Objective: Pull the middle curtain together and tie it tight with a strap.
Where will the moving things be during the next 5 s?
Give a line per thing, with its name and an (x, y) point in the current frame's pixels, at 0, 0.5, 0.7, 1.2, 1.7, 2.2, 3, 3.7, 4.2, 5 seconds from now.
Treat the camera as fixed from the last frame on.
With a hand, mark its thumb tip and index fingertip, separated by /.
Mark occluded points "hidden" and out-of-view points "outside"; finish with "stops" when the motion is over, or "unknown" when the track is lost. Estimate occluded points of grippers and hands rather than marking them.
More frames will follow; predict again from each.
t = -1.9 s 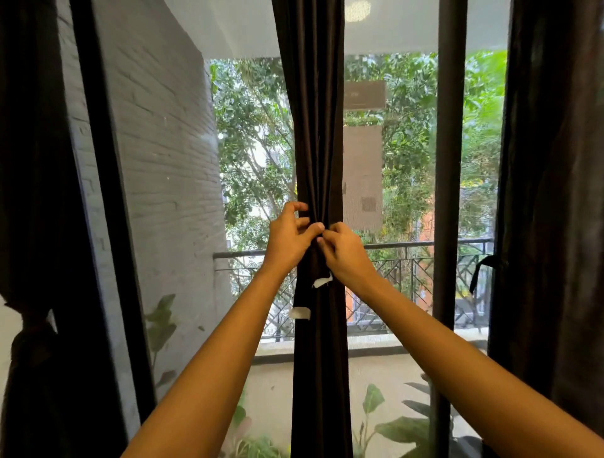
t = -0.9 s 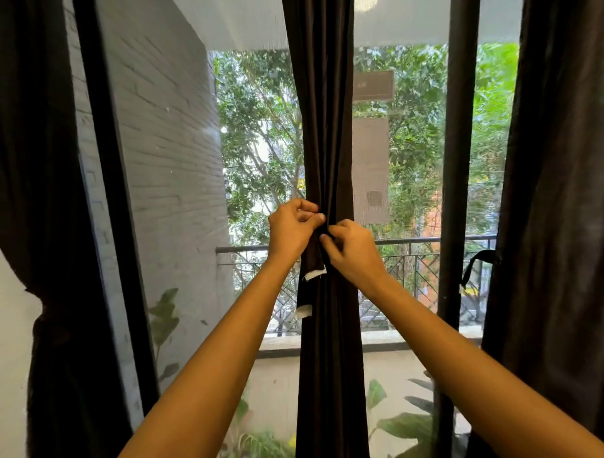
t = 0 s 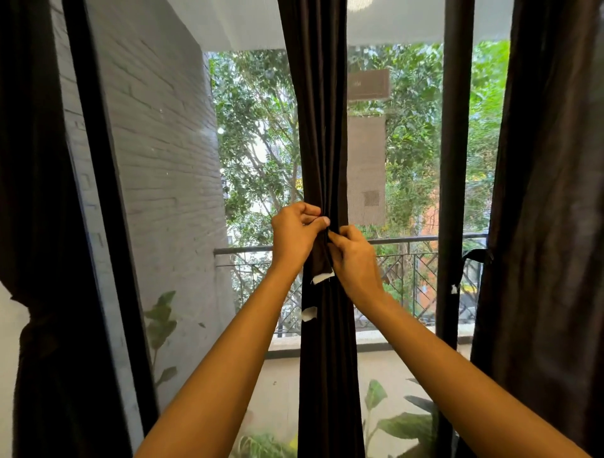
dark strap with white ends: (320, 257) (321, 259) (329, 253) (339, 245) (346, 224) (346, 218) (335, 219) stops
left hand: (325, 217)/(317, 212) (325, 216)/(320, 210) (316, 209)/(326, 212) (320, 222)/(338, 211) (334, 223)/(331, 213) (333, 213)/(329, 211) (327, 219)/(322, 226) (327, 219)/(324, 224) (326, 219)/(327, 212) (331, 225)/(322, 229)
right hand: (329, 242)/(326, 231) (332, 244)/(343, 212) (332, 244)/(331, 220) (318, 240)/(334, 227) (334, 222)/(334, 223) (339, 221)/(340, 216) (337, 219)/(343, 218) (336, 221)/(338, 215) (334, 222)/(340, 217) (340, 216)/(337, 212)

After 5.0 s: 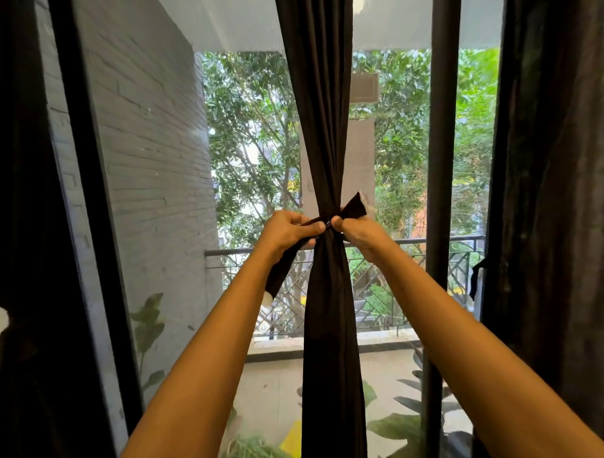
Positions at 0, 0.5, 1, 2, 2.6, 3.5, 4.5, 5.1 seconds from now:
dark brown curtain: (328, 203) (328, 202) (334, 202) (340, 205) (331, 209) (325, 210) (331, 201) (328, 220)
dark strap with white ends: (326, 222) (327, 220) (334, 219) (347, 222) (339, 238) (330, 239) (333, 233) (329, 227)
left hand: (323, 227)/(314, 231) (315, 211)/(315, 204) (319, 212)/(307, 211) (341, 234)/(341, 237) (334, 223)/(330, 233) (332, 225)/(324, 243) (330, 231)/(339, 239) (330, 260)/(328, 263)
right hand: (332, 218)/(329, 214) (334, 219)/(328, 212) (342, 219)/(335, 214) (359, 221)/(366, 218) (333, 252)/(330, 251) (333, 245)/(332, 241) (329, 223)/(338, 215) (332, 188)/(336, 193)

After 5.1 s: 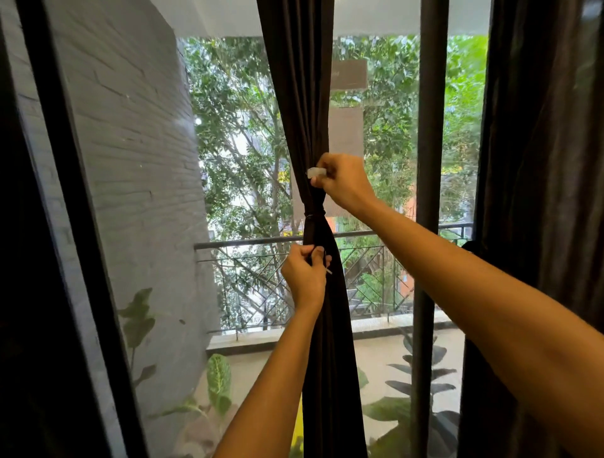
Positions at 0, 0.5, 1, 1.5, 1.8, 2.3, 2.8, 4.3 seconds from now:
dark brown curtain: (314, 208) (298, 198) stops
dark brown curtain: (541, 208) (541, 208) (541, 208) (541, 208) (541, 208) outside outside (503, 118)
left hand: (317, 247)/(315, 251) (316, 228)/(310, 233) (419, 231)/(413, 231) (580, 193)/(552, 185) (592, 136)/(551, 131) (563, 81)/(524, 75) (521, 72)/(508, 78) (485, 96)/(473, 104)
right hand: (318, 176)/(321, 180) (329, 189)/(343, 182) (443, 232)/(449, 237) outside outside outside outside (520, 31)/(522, 36)

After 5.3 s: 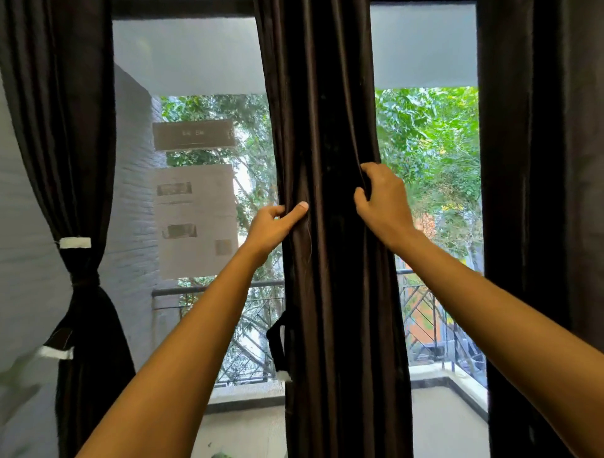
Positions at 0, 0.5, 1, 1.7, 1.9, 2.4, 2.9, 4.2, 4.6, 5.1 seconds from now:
dark brown curtain: (335, 231) (328, 261) (331, 276) (323, 292) (330, 301) (332, 311) (342, 321) (345, 326) stops
left hand: (306, 206)/(306, 217) (301, 248)/(301, 255) (319, 271)/(303, 303) (319, 313)/(316, 318) (327, 318)/(324, 310) (301, 323)/(278, 312) (334, 333)/(322, 320) (343, 338)/(329, 325) (334, 333)/(325, 321) (334, 339)/(333, 332)
right hand: (362, 186)/(360, 166) (346, 259)/(336, 232) (333, 292)/(337, 270) (327, 335)/(328, 328) (328, 337)/(328, 329) (358, 346)/(355, 334) (345, 358)/(340, 338) (346, 352)/(341, 345) (346, 350)/(343, 342) (347, 355)/(341, 332)

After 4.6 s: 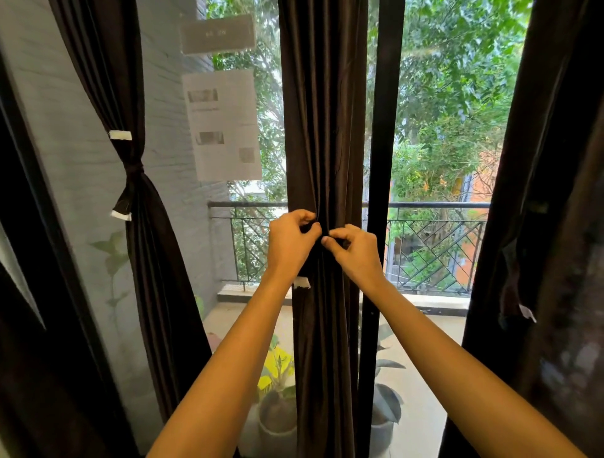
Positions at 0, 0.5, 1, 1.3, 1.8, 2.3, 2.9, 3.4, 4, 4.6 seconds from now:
dark brown curtain: (326, 217) (323, 217) (322, 217) (322, 217) (322, 220) (321, 217) (322, 216) (320, 207) stops
dark strap with white ends: (302, 276) (302, 276) (302, 276) (302, 276) (302, 276) (302, 276) (302, 276) (302, 276) (312, 262) (337, 238)
left hand: (316, 221)/(311, 213) (314, 225)/(315, 221) (314, 222)/(311, 215) (310, 220)/(311, 215) (315, 222)/(315, 217) (312, 221)/(312, 217) (310, 217)/(307, 218) (312, 220)/(309, 218) (305, 218)/(320, 220) (324, 227)/(319, 223)
right hand: (325, 236)/(325, 231) (325, 241)/(323, 222) (322, 242)/(319, 230) (319, 240)/(318, 227) (325, 242)/(322, 224) (321, 241)/(320, 225) (348, 220)/(367, 203) (322, 225)/(323, 217) (311, 244)/(318, 224) (325, 230)/(323, 223)

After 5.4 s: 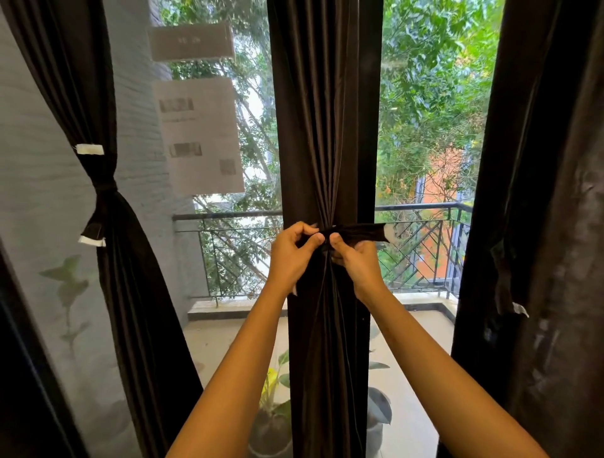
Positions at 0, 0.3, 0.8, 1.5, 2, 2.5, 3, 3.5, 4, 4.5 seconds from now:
left hand: (322, 235)/(322, 235) (319, 236)/(316, 236) (319, 232)/(319, 230) (317, 233)/(305, 221) (318, 233)/(319, 231) (326, 231)/(315, 229) (311, 229)/(311, 225) (316, 229)/(310, 223) (330, 242)/(342, 263) (336, 242)/(345, 244)
right hand: (331, 234)/(328, 250) (328, 234)/(343, 256) (330, 232)/(340, 252) (326, 234)/(327, 232) (330, 231)/(329, 243) (330, 228)/(333, 232) (330, 234)/(331, 240) (334, 234)/(327, 225) (334, 235)/(331, 234) (342, 236)/(344, 226)

